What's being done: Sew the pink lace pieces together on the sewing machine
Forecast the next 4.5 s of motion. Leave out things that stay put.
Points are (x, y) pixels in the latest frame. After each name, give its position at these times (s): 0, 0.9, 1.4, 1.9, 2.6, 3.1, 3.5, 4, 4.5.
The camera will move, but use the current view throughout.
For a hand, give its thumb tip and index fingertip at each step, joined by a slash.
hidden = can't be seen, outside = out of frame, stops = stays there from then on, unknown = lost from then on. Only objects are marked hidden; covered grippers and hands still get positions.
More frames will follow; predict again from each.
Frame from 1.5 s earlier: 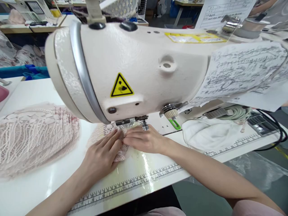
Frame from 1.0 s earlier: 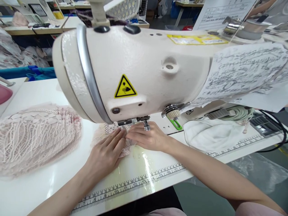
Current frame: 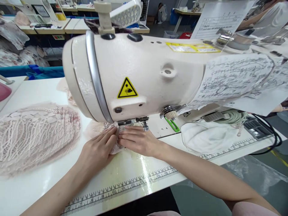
pink lace bra piece: (101, 129) (103, 131) (102, 129) (101, 128) (95, 128) (97, 114) (101, 113) (100, 112) (101, 110)
left hand: (115, 143)/(117, 138) (117, 141)/(121, 129) (118, 140)/(122, 129) (117, 141)/(122, 133) (116, 141)/(119, 135) (113, 140)/(114, 130) (112, 142)/(115, 126) (112, 129)/(115, 120) (102, 128)/(108, 124)
right hand: (124, 139)/(120, 142) (130, 131)/(125, 134) unknown

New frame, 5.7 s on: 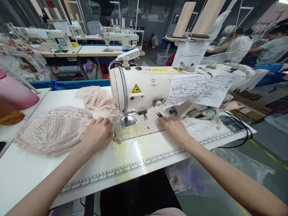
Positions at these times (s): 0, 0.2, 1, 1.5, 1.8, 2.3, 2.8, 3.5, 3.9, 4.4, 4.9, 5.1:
pink lace bra piece: (106, 112) (107, 121) (111, 121) (114, 129) (113, 139) (114, 140) (113, 142) (113, 139) (110, 145) (110, 145) (106, 146) (106, 146)
green thread snips: (162, 117) (157, 119) (126, 134) (126, 144) (124, 169) (126, 173) (126, 172) (133, 156) (121, 146) (121, 144) (122, 142) (121, 141)
left hand: (111, 129)/(111, 131) (110, 139)/(111, 137) (115, 142)/(116, 137) (111, 168)/(121, 159) (110, 186)/(123, 177) (112, 189)/(124, 179) (113, 192)/(122, 187) (122, 174)/(120, 163) (106, 170)/(105, 179) (102, 169)/(103, 173) (82, 168)/(80, 167) (81, 168)/(79, 168)
right hand: (168, 123)/(162, 122) (165, 123)/(157, 119) (135, 134)/(127, 131) (134, 144)/(125, 139) (135, 164)/(125, 161) (135, 173)/(130, 169) (135, 172)/(133, 171) (131, 155)/(123, 157) (111, 154)/(111, 154) (111, 150)/(108, 153) (114, 150)/(111, 149) (113, 149)/(110, 149)

